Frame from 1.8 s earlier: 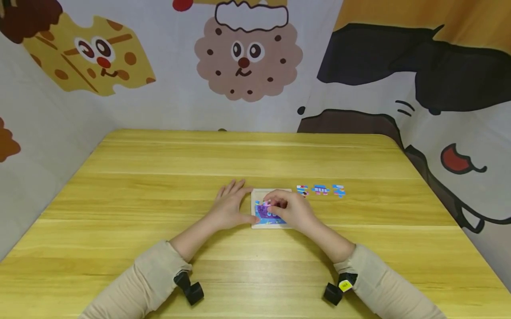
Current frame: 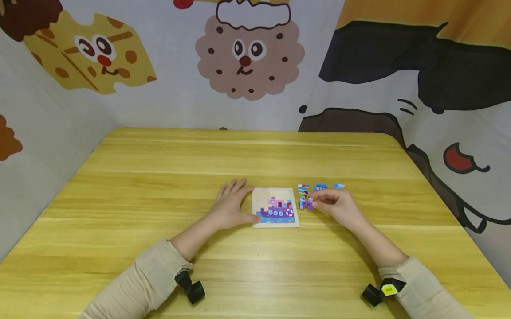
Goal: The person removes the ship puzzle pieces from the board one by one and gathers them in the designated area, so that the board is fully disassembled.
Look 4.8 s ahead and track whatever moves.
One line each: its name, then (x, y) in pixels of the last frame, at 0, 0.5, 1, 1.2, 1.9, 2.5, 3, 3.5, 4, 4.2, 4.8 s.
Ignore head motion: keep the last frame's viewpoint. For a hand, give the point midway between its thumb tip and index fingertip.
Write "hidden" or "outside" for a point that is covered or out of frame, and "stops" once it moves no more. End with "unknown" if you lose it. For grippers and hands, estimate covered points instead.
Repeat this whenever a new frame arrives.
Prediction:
right hand: (313, 202) (312, 203) (314, 204) (313, 202) (314, 197) (306, 197) (294, 197) (281, 203) (275, 203) stops

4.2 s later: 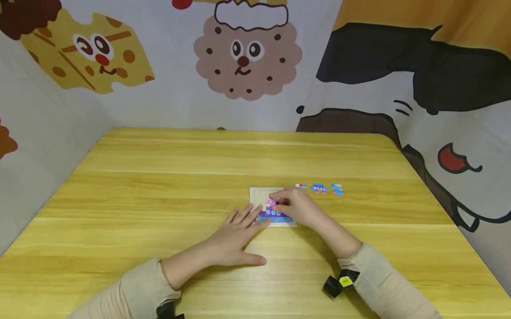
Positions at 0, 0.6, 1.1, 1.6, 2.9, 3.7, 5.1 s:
pink pig puzzle piece: (271, 204) (272, 203) (272, 202) (273, 202) (305, 200) (326, 201) (325, 203)
right hand: (272, 203) (273, 204) (273, 203) (275, 201) (308, 196) (330, 197) (326, 197)

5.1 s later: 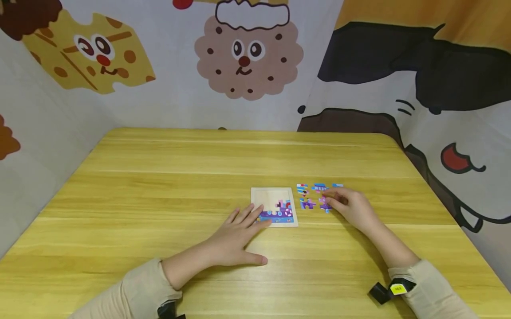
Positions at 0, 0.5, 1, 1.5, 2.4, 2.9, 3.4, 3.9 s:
right hand: (328, 197) (315, 198) (297, 204) (290, 206) (290, 208) (289, 210) (290, 208) (288, 204)

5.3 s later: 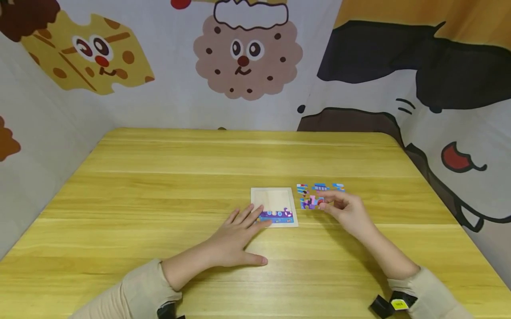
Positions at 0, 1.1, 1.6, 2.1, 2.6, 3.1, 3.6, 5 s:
purple, red and blue puzzle piece with ship's rear deck: (315, 202) (346, 202) stops
right hand: (320, 201) (350, 198) (350, 201) (348, 203) (349, 200) (346, 194) (334, 195) (276, 209)

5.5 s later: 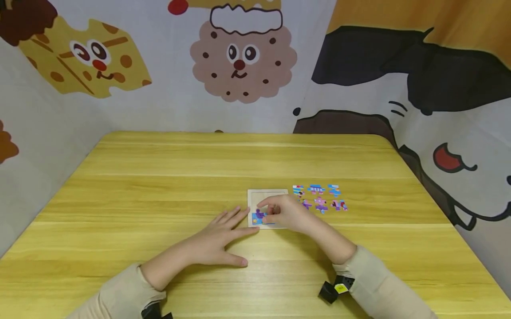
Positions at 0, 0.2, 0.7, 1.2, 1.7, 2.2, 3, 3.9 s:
blue corner puzzle piece with ship's bow: (258, 218) (258, 218) (259, 218) (258, 217) (258, 218) (259, 217) (282, 216) (307, 222)
right hand: (262, 215) (261, 216) (261, 217) (261, 217) (262, 216) (262, 213) (286, 213) (310, 220)

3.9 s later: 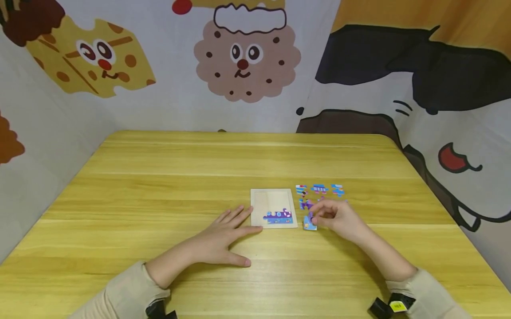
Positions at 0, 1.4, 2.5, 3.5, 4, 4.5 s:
right hand: (313, 219) (309, 217) (284, 216) (278, 219) stops

